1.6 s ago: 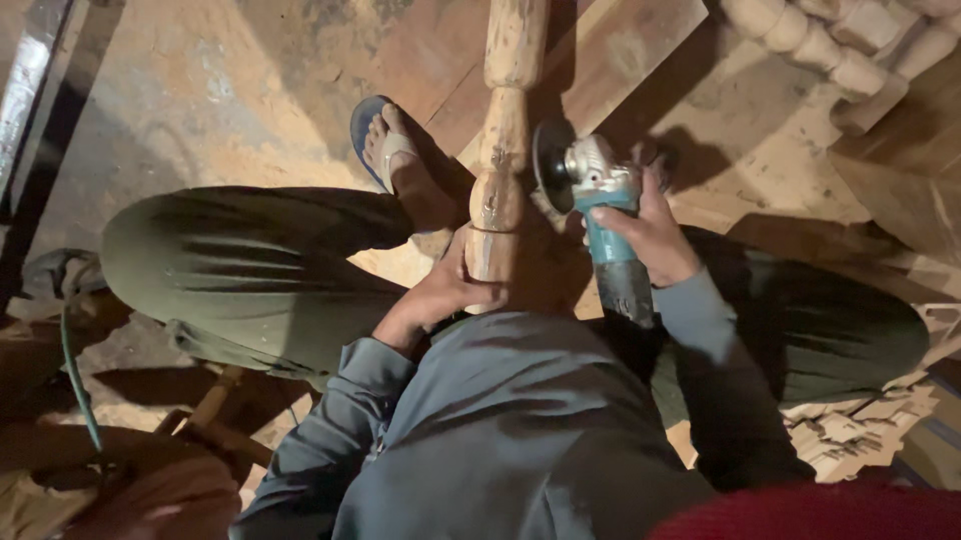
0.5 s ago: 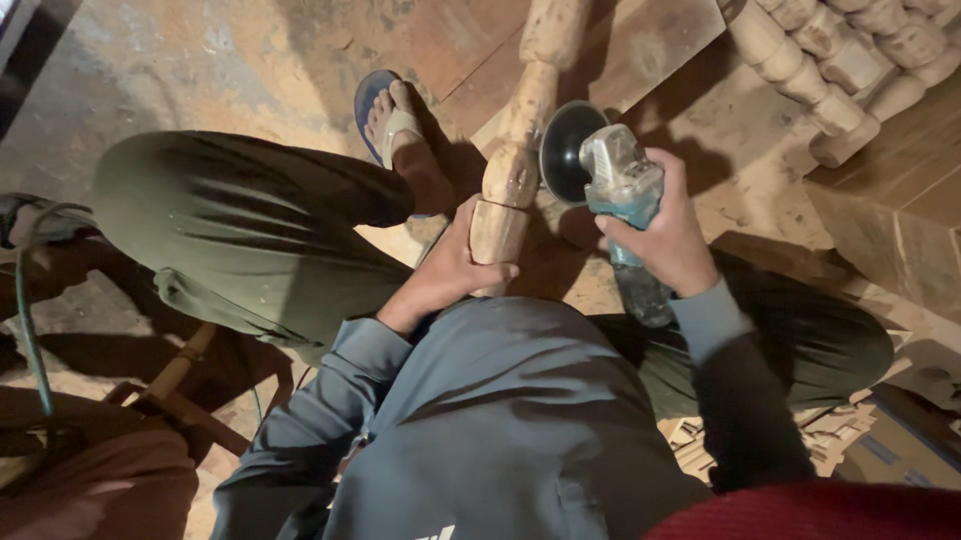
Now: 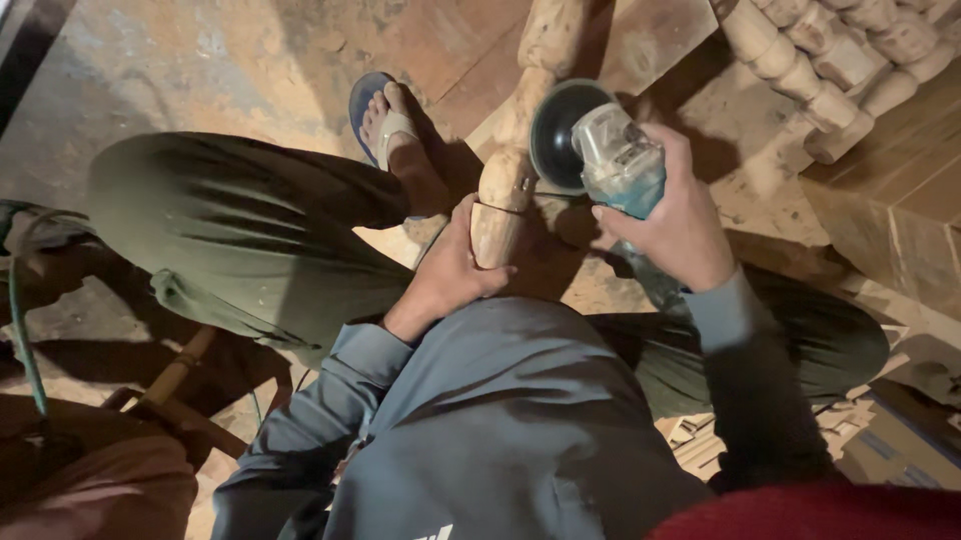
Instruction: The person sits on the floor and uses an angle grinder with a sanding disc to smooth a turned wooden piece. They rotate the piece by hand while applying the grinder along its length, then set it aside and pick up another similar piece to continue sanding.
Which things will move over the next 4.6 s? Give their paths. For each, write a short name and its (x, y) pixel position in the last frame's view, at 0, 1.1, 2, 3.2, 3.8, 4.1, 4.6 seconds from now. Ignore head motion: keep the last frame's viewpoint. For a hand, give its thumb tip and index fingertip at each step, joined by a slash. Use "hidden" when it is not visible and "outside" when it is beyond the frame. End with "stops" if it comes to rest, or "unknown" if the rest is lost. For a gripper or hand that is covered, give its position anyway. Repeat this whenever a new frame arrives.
teal angle grinder with sanding disc: (628, 183) (627, 188) (629, 198) (618, 173) (649, 175) (631, 164) (647, 189)
turned wooden leg: (526, 108) (524, 118) (531, 119) (526, 124) (537, 111) (531, 113) (530, 88)
left hand: (510, 273)/(478, 189) (516, 273)/(487, 193) (517, 280)/(475, 194) (538, 286)/(502, 198) (530, 278)/(508, 196) (531, 281)/(507, 195) (509, 232)/(503, 187)
right hand: (600, 210)/(649, 124) (598, 204)/(659, 135) (609, 211)/(652, 151) (579, 198)/(664, 127) (611, 198)/(693, 132) (589, 187)/(672, 112) (618, 205)/(684, 140)

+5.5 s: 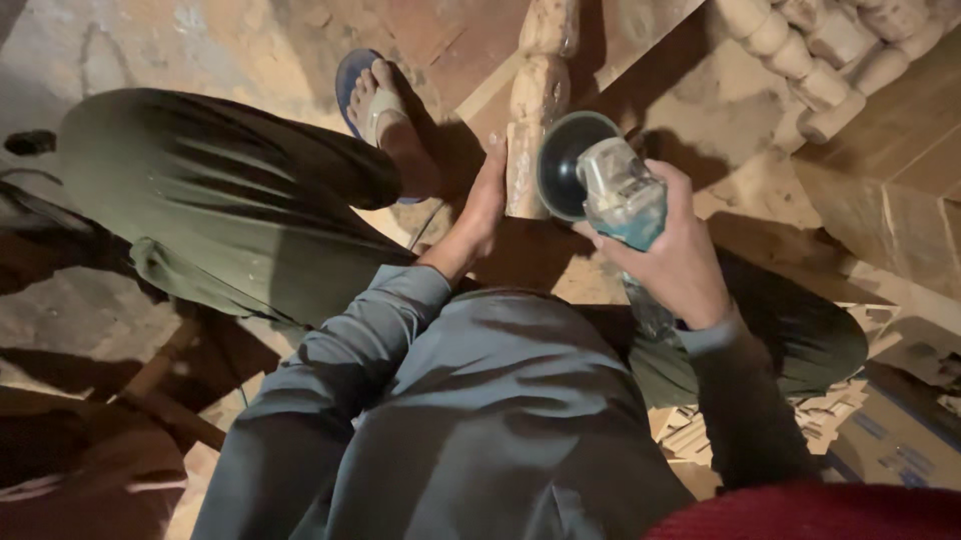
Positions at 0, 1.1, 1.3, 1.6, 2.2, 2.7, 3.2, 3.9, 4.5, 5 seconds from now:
teal angle grinder with sanding disc: (625, 210) (652, 210) (642, 212) (615, 228) (635, 241) (619, 242) (633, 246) (662, 233) (658, 193) (642, 110)
turned wooden leg: (545, 52) (545, 43) (550, 51) (552, 46) (544, 42) (552, 41) (543, 35) (534, 25) (549, 22) (542, 31)
left hand: (498, 128)/(535, 128) (499, 122)/(543, 137) (503, 127)/(547, 133) (507, 125)/(548, 130) (495, 118)/(542, 132) (504, 118)/(541, 121) (492, 113)/(545, 129) (479, 118)/(535, 129) (500, 118)/(530, 117) (530, 148)/(515, 138)
right hand: (595, 238)/(652, 162) (629, 226)/(676, 160) (620, 242)/(675, 166) (601, 268)/(644, 176) (611, 271)/(661, 198) (613, 287)/(651, 196) (618, 283)/(657, 197) (639, 270)/(693, 188) (630, 229)/(688, 143) (613, 153)/(683, 49)

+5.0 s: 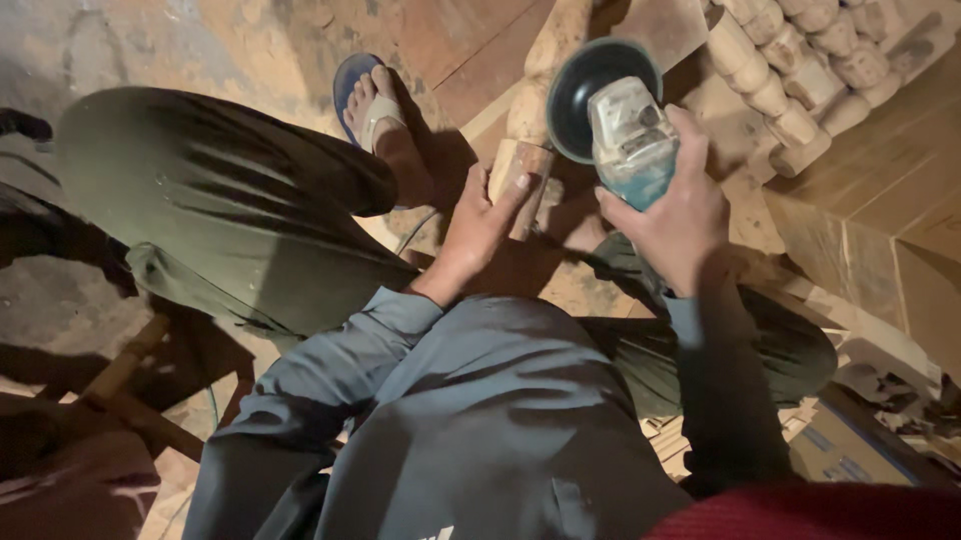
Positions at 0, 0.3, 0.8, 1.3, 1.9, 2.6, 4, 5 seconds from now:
teal angle grinder with sanding disc: (634, 158) (621, 146) (614, 137) (618, 144) (658, 158) (642, 154) (651, 175) (644, 189)
turned wooden leg: (544, 69) (533, 77) (526, 91) (523, 95) (550, 68) (544, 69) (549, 74) (556, 71)
left hand: (525, 179)/(510, 165) (534, 186)/(509, 162) (533, 181)/(514, 166) (523, 171)/(517, 166) (532, 186)/(510, 168) (525, 182)/(516, 172) (541, 220)/(502, 162) (545, 219)/(519, 167)
right hand: (603, 193)/(675, 107) (592, 180)/(662, 94) (583, 173)/(656, 88) (584, 179)/(662, 106) (618, 188)/(697, 119) (610, 184)/(680, 111) (621, 201)/(687, 133) (623, 200)/(668, 143)

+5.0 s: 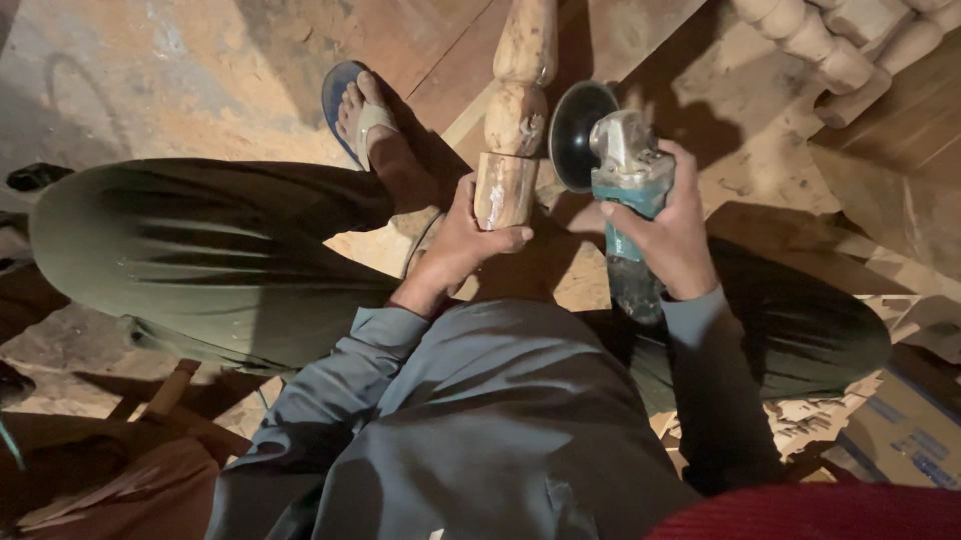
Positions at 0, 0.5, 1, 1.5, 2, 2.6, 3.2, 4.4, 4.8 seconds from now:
teal angle grinder with sanding disc: (631, 192) (608, 171) (651, 191) (592, 190) (600, 186) (611, 193) (587, 191) (593, 185) (608, 194)
left hand: (525, 233)/(499, 176) (526, 233)/(485, 172) (519, 223)/(499, 188) (517, 222)/(473, 190) (515, 222)/(477, 191) (508, 216)/(488, 185) (523, 227)/(480, 186) (505, 228)/(466, 164) (502, 226)/(462, 161)
right hand: (606, 207)/(654, 138) (582, 208)/(642, 115) (625, 214)/(681, 145) (575, 229)/(613, 143) (582, 224)/(623, 141) (590, 224)/(632, 154) (573, 228)/(599, 143) (579, 220)/(607, 140) (592, 230)/(626, 155)

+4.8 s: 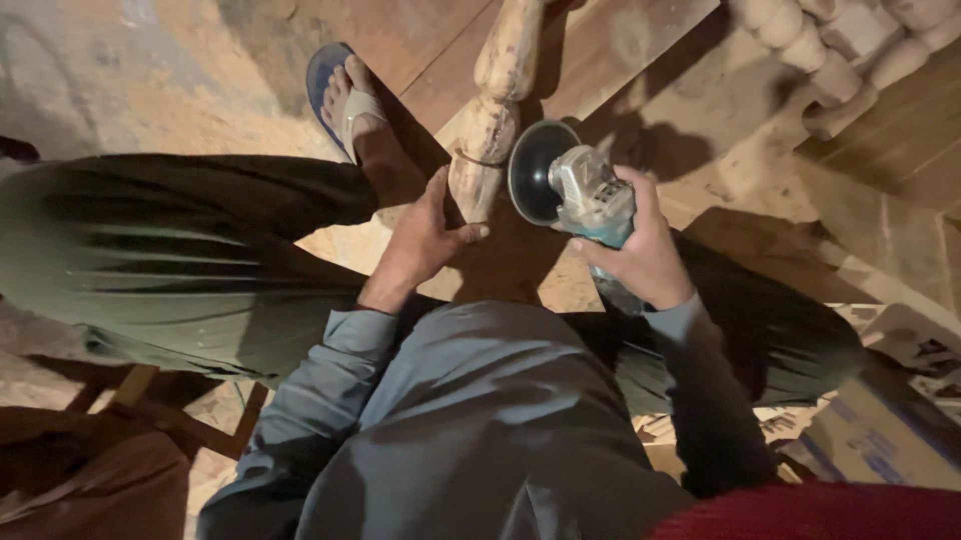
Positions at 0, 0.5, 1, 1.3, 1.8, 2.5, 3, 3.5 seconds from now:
teal angle grinder with sanding disc: (595, 207) (575, 199) (582, 189) (592, 195) (595, 202) (591, 179) (604, 183) (603, 197)
left hand: (485, 233)/(447, 163) (488, 233)/(448, 162) (486, 232)/(447, 162) (477, 231)/(444, 165) (499, 236)/(456, 187) (502, 240)/(454, 190) (482, 235)/(447, 177) (480, 233)/(444, 171)
right hand: (577, 243)/(615, 168) (560, 234)/(585, 145) (565, 222)/(594, 133) (575, 226)/(600, 148) (582, 235)/(601, 154) (583, 216)/(591, 126) (596, 211)/(606, 132) (595, 228)/(613, 149)

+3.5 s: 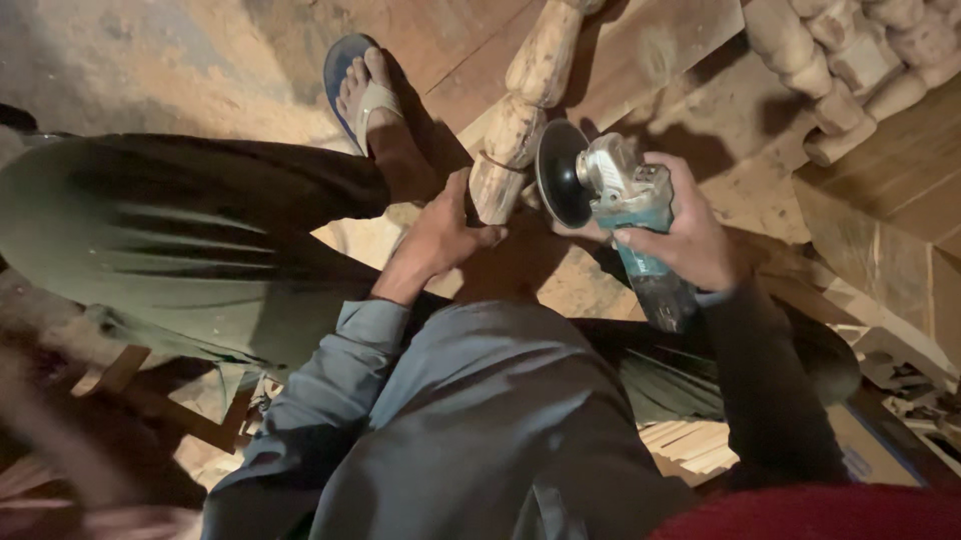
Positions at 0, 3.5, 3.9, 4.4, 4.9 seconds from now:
teal angle grinder with sanding disc: (631, 207) (667, 241) (720, 333) (697, 366) (685, 422)
turned wooden leg: (536, 81) hidden (592, 129) (535, 432) (531, 395)
right hand: (621, 238)/(643, 161) (632, 253)/(730, 205) (706, 351)/(779, 303) (735, 386)/(733, 323) (702, 440)/(707, 382)

